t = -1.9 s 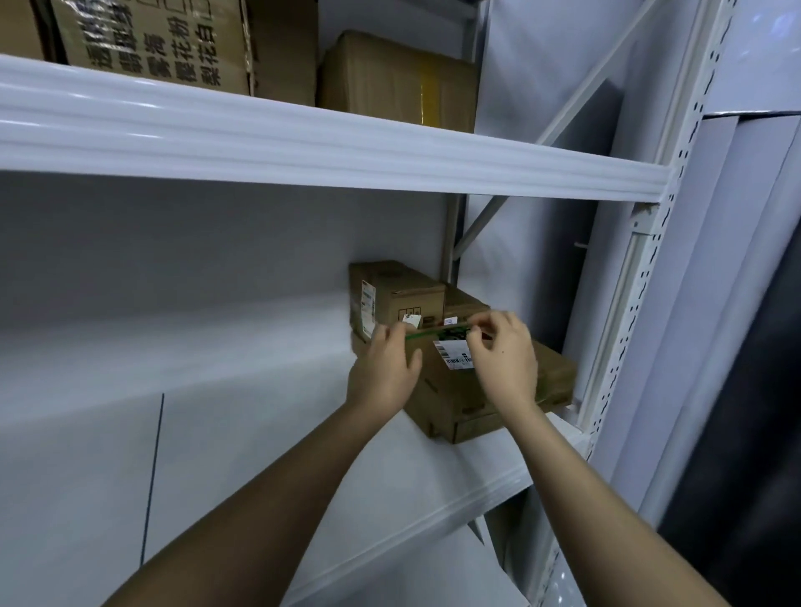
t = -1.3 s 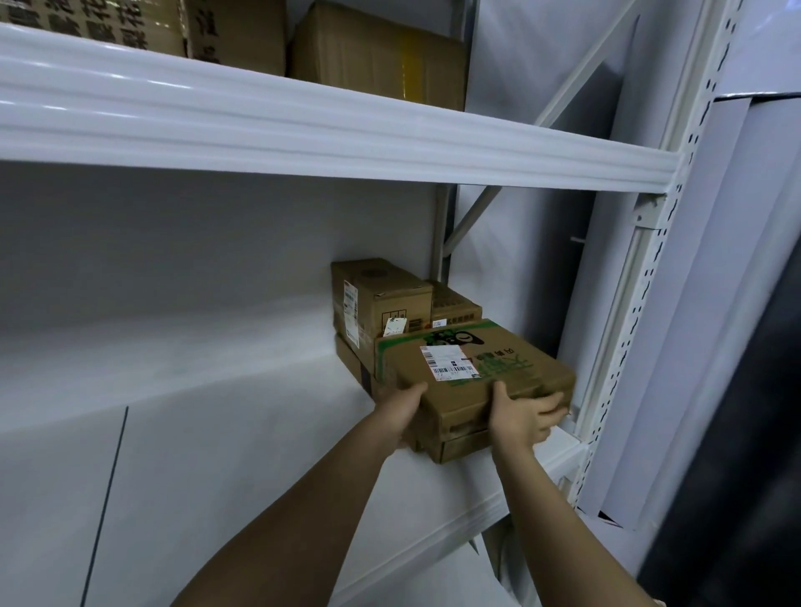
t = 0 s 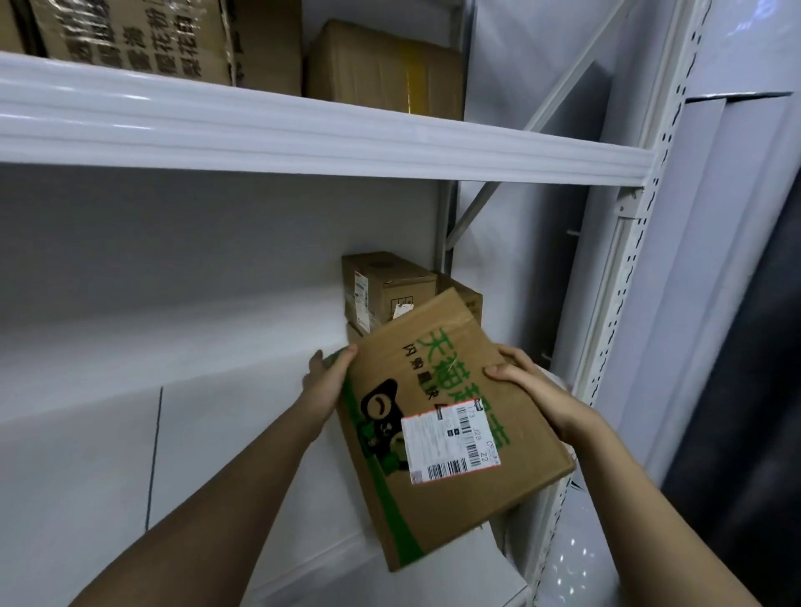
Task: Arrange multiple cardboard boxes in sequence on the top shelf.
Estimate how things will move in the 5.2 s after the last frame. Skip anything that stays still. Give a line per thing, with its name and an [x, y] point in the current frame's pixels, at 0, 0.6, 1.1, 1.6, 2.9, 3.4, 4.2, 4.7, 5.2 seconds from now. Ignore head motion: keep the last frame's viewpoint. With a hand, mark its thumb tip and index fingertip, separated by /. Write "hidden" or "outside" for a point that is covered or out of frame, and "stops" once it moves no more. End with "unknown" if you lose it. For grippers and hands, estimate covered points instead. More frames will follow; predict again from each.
cardboard box with green print and cat logo: [448, 428] [378, 443] [384, 342] [445, 354] outside outside [332, 47] [329, 54] [323, 51]
left hand: [353, 342]/[324, 347] [278, 364]/[291, 349] [244, 292]/[252, 264] [289, 336]/[271, 280] outside outside [318, 76]/outside [299, 90]/[352, 42] [319, 106]/[366, 104]
right hand: [484, 369]/[482, 347] [407, 386]/[387, 321] [500, 278]/[550, 226] [624, 274]/[561, 274] outside outside [407, 97]/[420, 76] [393, 113]/[416, 85] [400, 122]/[411, 69]

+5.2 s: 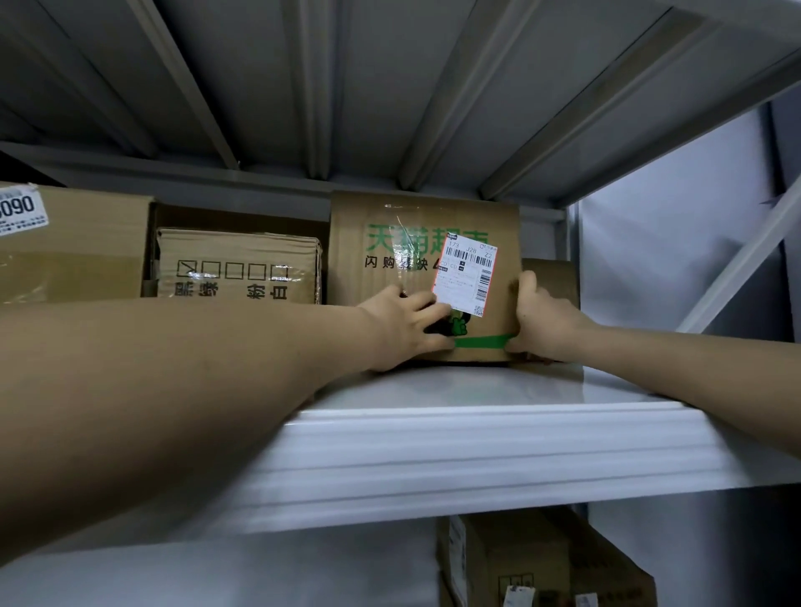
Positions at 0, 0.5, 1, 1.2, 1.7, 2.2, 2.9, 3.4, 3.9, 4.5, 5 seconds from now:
long taped cardboard box with white label and red stamps: [504, 563] [504, 563] [504, 563] [504, 563] [504, 563] [504, 563] [497, 564] [496, 556] [457, 559] outside outside
left hand: [409, 341]/[462, 334] [415, 353]/[456, 353] [439, 327]/[455, 326] [467, 317]/[449, 315] [452, 396]/[428, 371] outside/[446, 606] outside/[458, 558] outside/[424, 538] [400, 551]/[359, 516] [315, 535]/[342, 551] outside
right hand: [503, 347]/[514, 293] [508, 354]/[519, 324] [528, 332]/[548, 311] [523, 319]/[549, 320] [513, 349]/[519, 355] outside/[532, 602] [500, 604]/[557, 541] [466, 551]/[554, 510] [491, 527]/[539, 506] [509, 551]/[506, 543] outside/[523, 553]

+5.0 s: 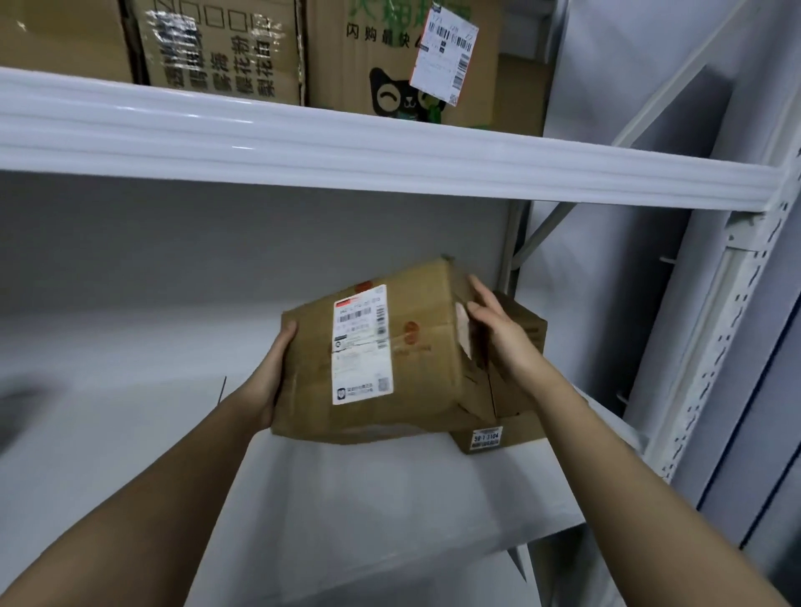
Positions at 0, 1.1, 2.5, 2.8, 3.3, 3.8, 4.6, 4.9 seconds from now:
long taped cardboard box with white label and red stamps: [379, 354] [441, 363] outside outside [654, 46] [666, 72] [635, 89] [642, 89]
left hand: [297, 320]/[335, 345] [300, 288]/[295, 286] outside [638, 22]/outside [525, 105]/[548, 51] [538, 131]/[551, 97] [543, 128]/[546, 109] [523, 130]/[515, 123]
right hand: [463, 305]/[462, 279] [580, 310]/[569, 274] unknown

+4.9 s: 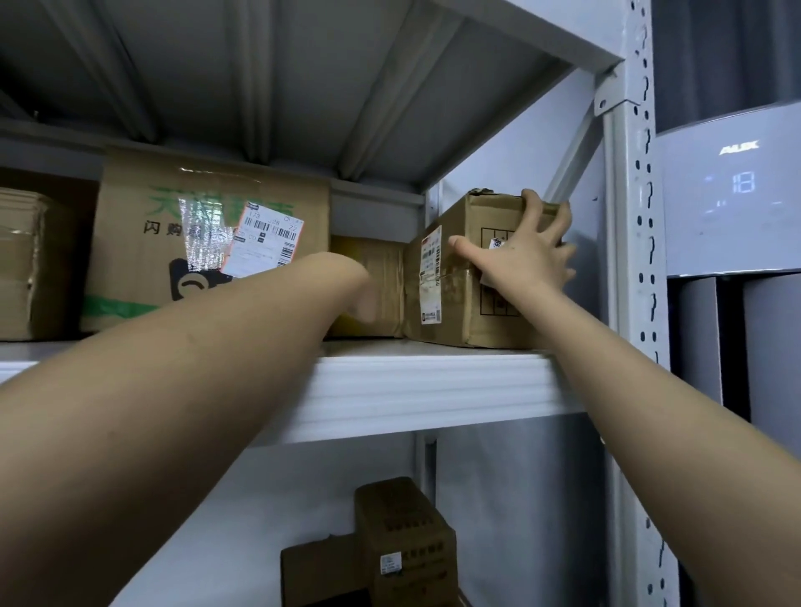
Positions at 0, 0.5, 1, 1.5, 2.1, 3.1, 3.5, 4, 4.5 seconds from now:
long taped cardboard box with white label and red stamps: [476, 270] [452, 255] [434, 265] [409, 260] stops
left hand: [357, 312]/[360, 302] [335, 265]/[336, 263] [322, 269]/[321, 257] [319, 283]/[314, 282] [381, 167]/[406, 244] [383, 426]/[398, 355] [376, 597]/[374, 519] [391, 533]/[356, 531] [386, 514]/[378, 520]
right hand: [454, 239]/[527, 194] [486, 203]/[541, 167] [461, 220]/[522, 190] [416, 214]/[466, 174] [458, 229]/[460, 248] [455, 393]/[458, 351] [438, 544]/[447, 486] [443, 525]/[463, 532] [432, 507]/[434, 514]

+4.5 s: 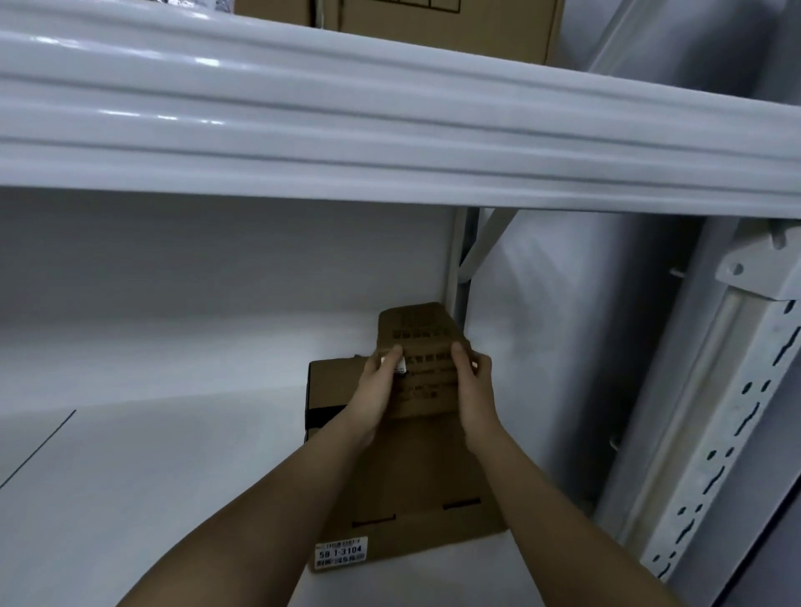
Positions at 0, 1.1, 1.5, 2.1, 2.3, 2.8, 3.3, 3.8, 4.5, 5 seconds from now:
small cardboard box with black printed checkboxes: [423, 360] [201, 444] outside hidden hidden outside [314, 9] [334, 18] outside outside
left hand: [400, 344]/[395, 349] outside/[64, 358] unknown
right hand: [453, 343]/[455, 350] [38, 507]/[191, 403] unknown

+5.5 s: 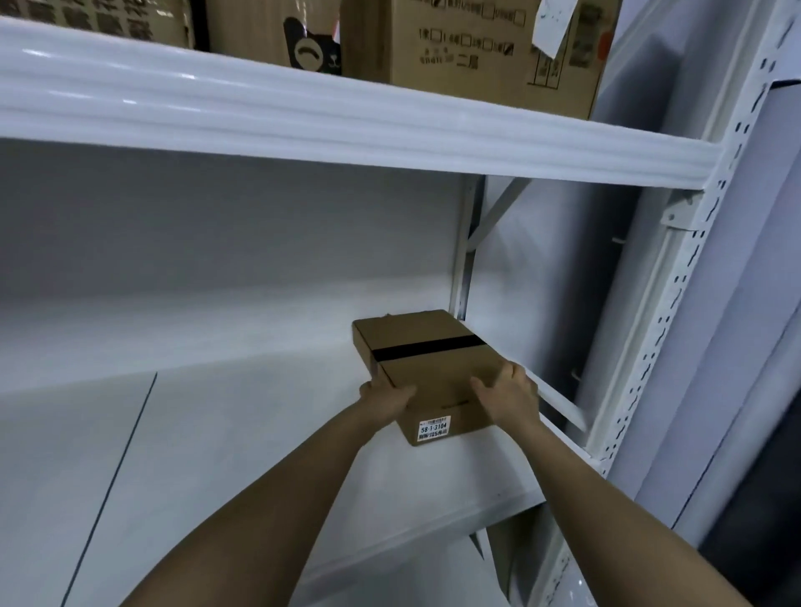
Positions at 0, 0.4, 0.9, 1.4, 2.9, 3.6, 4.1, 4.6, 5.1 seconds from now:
flat cardboard box with black tape stripe: [432, 372] [450, 365] [447, 370] [375, 398] outside hidden hidden hidden hidden
left hand: [415, 383]/[384, 368] [415, 376]/[400, 387] [392, 368]/[394, 394] [311, 397]/[308, 422] outside unknown
right hand: [473, 374]/[503, 361] [500, 378]/[519, 379] [496, 370]/[495, 385] [459, 357]/[436, 382] unknown

